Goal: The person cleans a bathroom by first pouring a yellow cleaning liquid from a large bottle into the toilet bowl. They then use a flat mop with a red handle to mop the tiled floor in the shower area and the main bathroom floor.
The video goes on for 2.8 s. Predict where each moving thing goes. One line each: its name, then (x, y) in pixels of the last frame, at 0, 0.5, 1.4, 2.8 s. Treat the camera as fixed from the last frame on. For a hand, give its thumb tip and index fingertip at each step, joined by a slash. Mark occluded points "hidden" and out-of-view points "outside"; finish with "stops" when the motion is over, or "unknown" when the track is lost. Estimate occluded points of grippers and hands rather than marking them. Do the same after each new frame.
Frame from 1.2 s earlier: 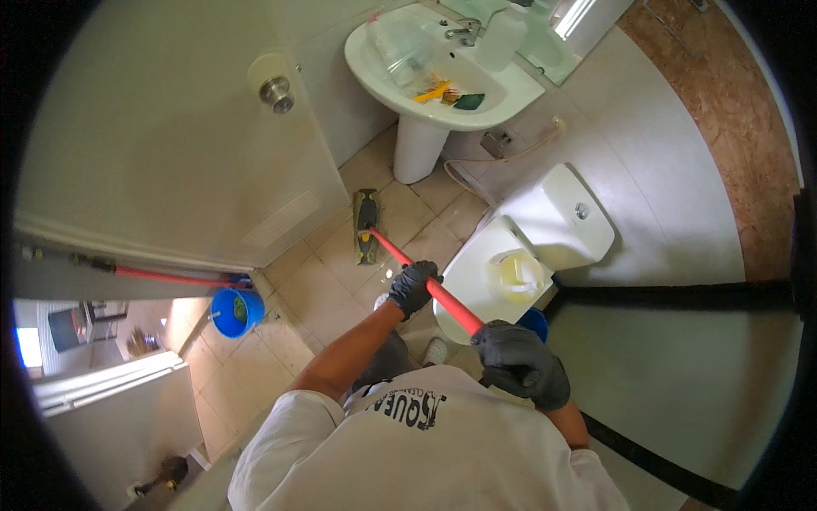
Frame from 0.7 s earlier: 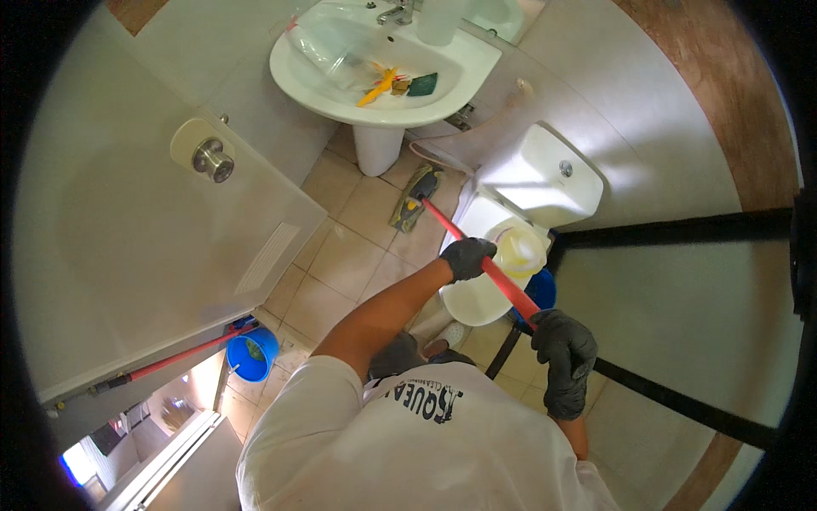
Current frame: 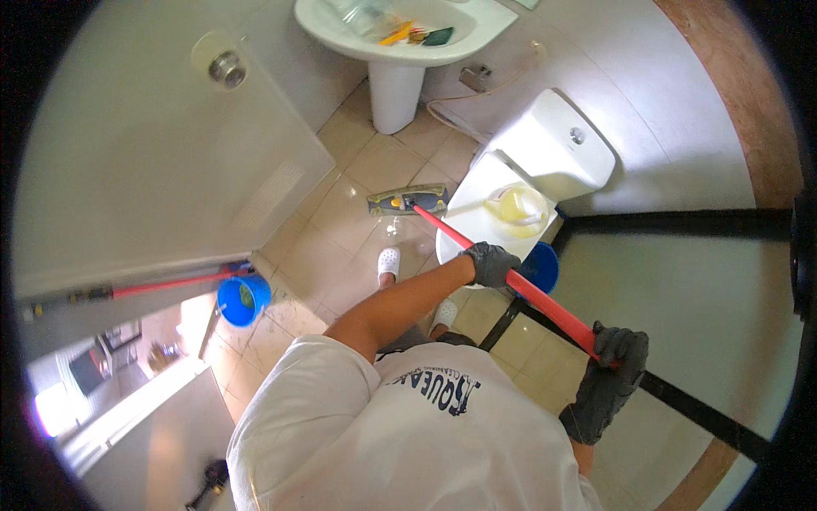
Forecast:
flat mop with red handle: (457, 238) (451, 315) (471, 347) (413, 348)
left hand: (509, 287)/(511, 274) (514, 294)/(512, 279) (514, 322)/(511, 312) (447, 296)/(434, 290)
right hand: (645, 343)/(623, 362) (667, 413)/(651, 401) (626, 407)/(618, 409) (526, 397)/(523, 391)

